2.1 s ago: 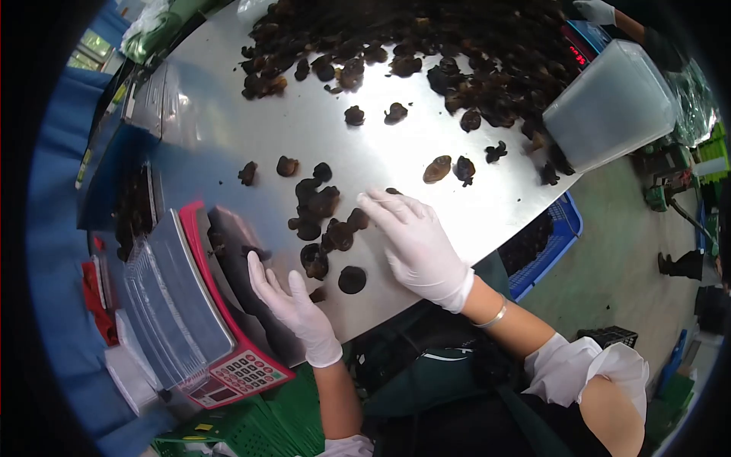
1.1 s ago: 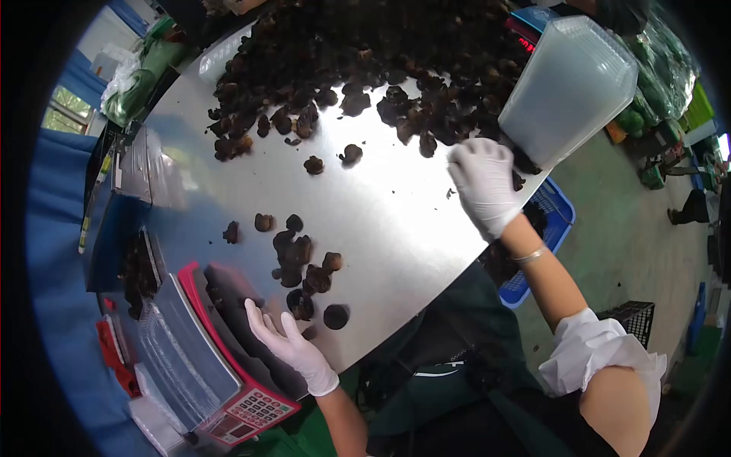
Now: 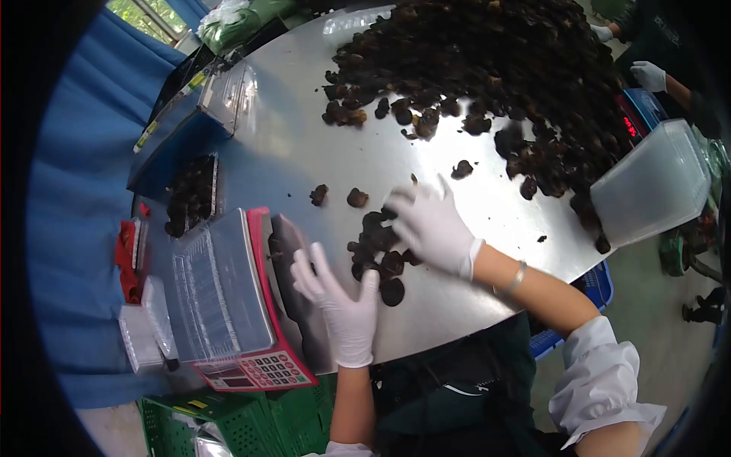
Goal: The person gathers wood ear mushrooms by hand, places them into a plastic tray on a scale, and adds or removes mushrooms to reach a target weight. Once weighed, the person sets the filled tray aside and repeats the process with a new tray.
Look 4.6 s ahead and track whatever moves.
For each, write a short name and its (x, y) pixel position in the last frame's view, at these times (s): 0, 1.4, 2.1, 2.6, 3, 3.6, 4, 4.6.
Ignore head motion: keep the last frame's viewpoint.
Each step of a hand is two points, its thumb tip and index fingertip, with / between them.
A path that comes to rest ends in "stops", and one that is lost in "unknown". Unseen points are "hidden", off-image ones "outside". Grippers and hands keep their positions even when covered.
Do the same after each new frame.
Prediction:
curled dark wood ear mushroom: (461, 169) (480, 170) hidden hidden hidden hidden hidden hidden
left hand: (369, 273)/(315, 246) (354, 270)/(343, 242) (351, 269)/(349, 244) stops
right hand: (402, 226)/(393, 206) (426, 201)/(429, 170) (580, 259)/(585, 261) (455, 234)/(463, 196) (562, 244)/(571, 218) (540, 199)/(547, 172) (484, 244)/(481, 213) (510, 128)/(511, 115)

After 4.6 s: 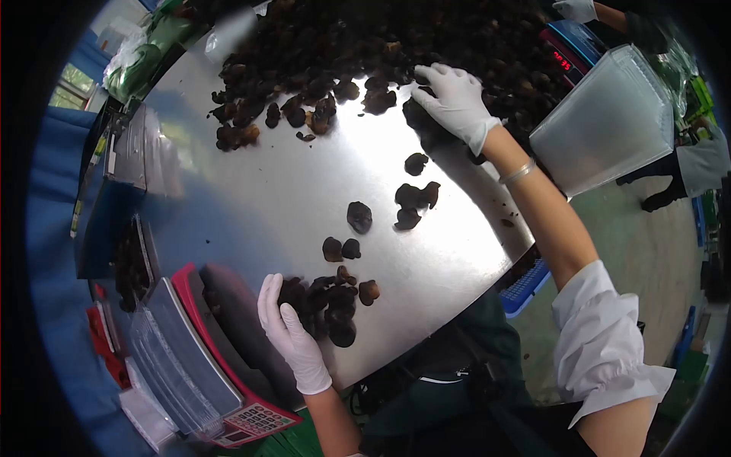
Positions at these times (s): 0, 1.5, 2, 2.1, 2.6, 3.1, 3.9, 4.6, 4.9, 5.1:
left hand: (285, 301)/(279, 278) (552, 424)/(583, 424) (275, 338)/(260, 322) (286, 329)/(265, 311) (288, 324)/(269, 306) (290, 324)/(271, 306) (289, 323)/(270, 306) (295, 321)/(273, 304) stops
right hand: (417, 96)/(416, 80) (488, 291)/(473, 271) (398, 212)/(390, 173) (361, 233)/(357, 193) (395, 241)/(381, 198) (390, 227)/(380, 190) (501, 237)/(525, 201) (484, 63)/(518, 46) (450, 55)/(458, 33) (433, 47)/(465, 31)

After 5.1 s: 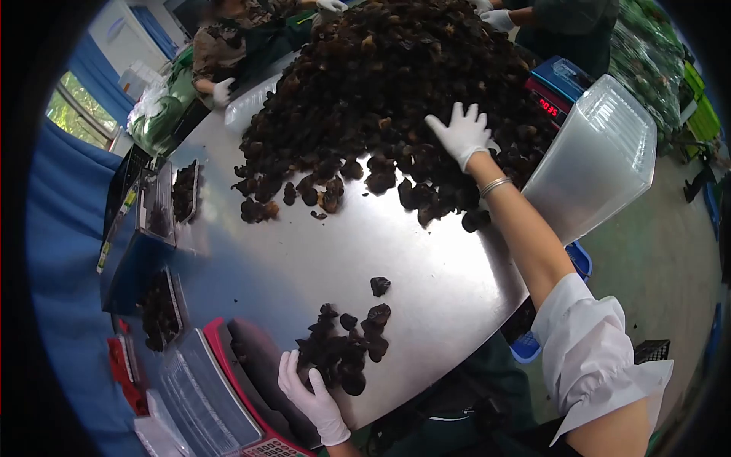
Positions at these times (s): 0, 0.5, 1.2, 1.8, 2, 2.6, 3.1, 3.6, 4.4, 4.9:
right hand: (424, 121)/(452, 99) (394, 212)/(390, 179) (350, 200)/(351, 159) (437, 272)/(441, 235) (365, 340)/(362, 301) (365, 265)/(353, 246) (372, 265)/(359, 261) (323, 334)/(301, 312) (369, 264)/(355, 246) (345, 276)/(331, 264)

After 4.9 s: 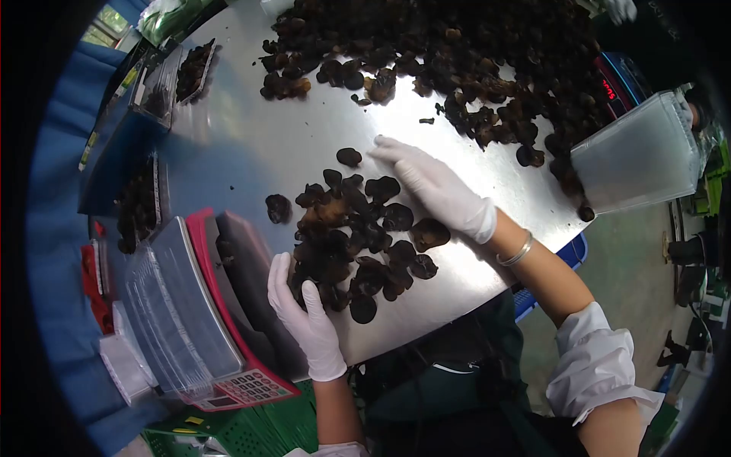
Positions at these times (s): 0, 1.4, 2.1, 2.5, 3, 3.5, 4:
handful of wood ear mushrooms: (354, 242) (354, 242) (355, 253) (344, 239) (284, 250) (153, 316) (162, 326)
left hand: (310, 279)/(286, 257) (344, 318)/(278, 285) (368, 308)/(268, 257) (351, 286)/(302, 208) (276, 320)/(202, 251) (164, 358)/(121, 332) (183, 383)/(140, 360)
right hand: (397, 166)/(375, 153) (423, 208)/(401, 181) (419, 297)/(365, 199) (367, 291)/(314, 201) (290, 325)/(213, 239) (158, 350)/(129, 314) (141, 317)/(118, 266)

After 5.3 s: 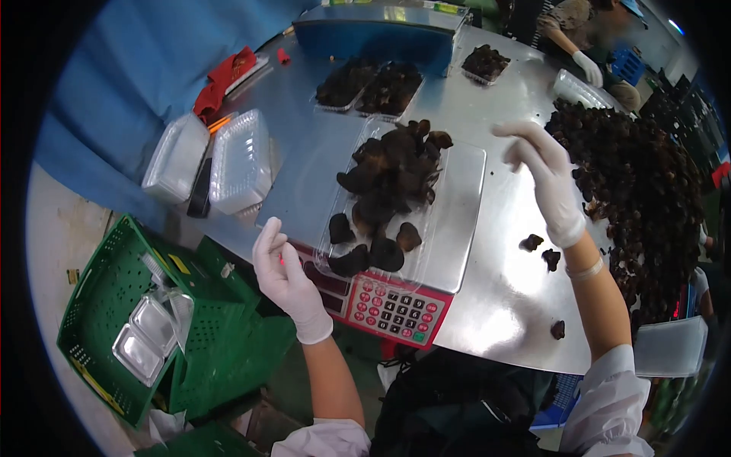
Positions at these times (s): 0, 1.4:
left hand: (284, 250)/(270, 223) (502, 340)/(512, 326)
right hand: (520, 146)/(497, 135) (575, 257)/(569, 244)

